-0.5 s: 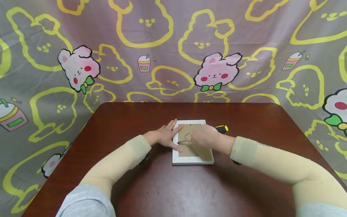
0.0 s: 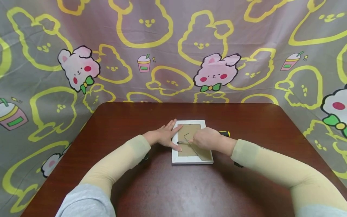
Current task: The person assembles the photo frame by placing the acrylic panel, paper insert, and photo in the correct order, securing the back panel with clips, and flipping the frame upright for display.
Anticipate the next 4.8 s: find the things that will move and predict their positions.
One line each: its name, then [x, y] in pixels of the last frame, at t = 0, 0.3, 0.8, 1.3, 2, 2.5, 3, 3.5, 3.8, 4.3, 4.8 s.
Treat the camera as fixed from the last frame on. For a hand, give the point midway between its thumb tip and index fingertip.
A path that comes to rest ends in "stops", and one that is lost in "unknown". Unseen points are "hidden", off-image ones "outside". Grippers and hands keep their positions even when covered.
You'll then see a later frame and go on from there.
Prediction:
right hand: [196, 144] [198, 144] [194, 136] [195, 139] [192, 140] [194, 141] [195, 143] [194, 144] [193, 143] [193, 144] [194, 140]

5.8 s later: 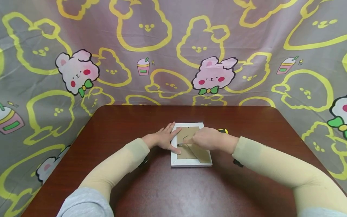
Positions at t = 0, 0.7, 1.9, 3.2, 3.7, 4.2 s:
black and yellow screwdriver: [203, 138] [204, 140] [217, 141] [222, 163] [217, 160] [218, 162]
right hand: [190, 143] [192, 145] [202, 143] [207, 164] [204, 161] [204, 163]

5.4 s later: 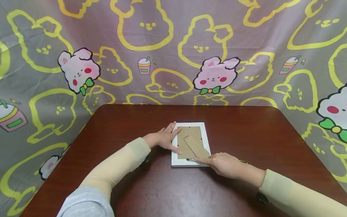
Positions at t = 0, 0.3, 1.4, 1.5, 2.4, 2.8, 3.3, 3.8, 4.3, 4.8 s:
black and yellow screwdriver: [218, 162] [218, 162] [216, 156] [216, 155] [216, 158] [219, 153] [231, 133] [238, 137] [237, 140] [236, 141]
right hand: [202, 162] [203, 162] [204, 157] [204, 157] [204, 158] [205, 152] [221, 132] [232, 131] [232, 135] [232, 136]

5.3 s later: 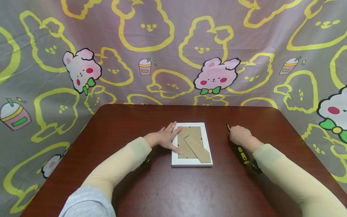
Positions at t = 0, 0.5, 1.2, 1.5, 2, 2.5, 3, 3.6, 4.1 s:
right hand: [233, 137] [232, 136] [223, 123] [217, 124] [212, 131] [206, 137] [204, 139] [205, 139] [206, 135]

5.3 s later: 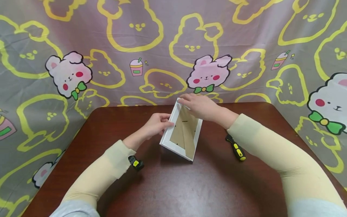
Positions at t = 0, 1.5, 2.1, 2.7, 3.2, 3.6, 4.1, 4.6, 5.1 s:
white photo frame: [183, 130] [178, 127] [179, 119] [179, 116] [179, 119] [182, 123] [182, 125] [183, 127] [184, 128]
left hand: [175, 121] [177, 117] [164, 119] [166, 126] [164, 127] [165, 128] [166, 131] [167, 134] [168, 134]
right hand: [183, 106] [185, 106] [193, 97] [195, 97] [198, 106] [202, 113] [199, 113] [201, 108] [200, 117]

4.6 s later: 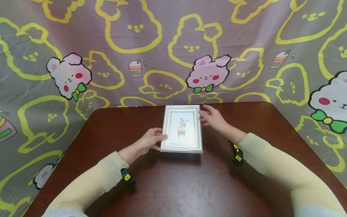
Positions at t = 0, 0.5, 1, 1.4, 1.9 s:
white photo frame: [182, 128] [183, 128] [185, 132] [184, 136] [184, 139]
left hand: [167, 135] [168, 135] [170, 136] [169, 137] [170, 142]
right hand: [201, 109] [199, 117] [199, 122] [198, 128] [197, 131]

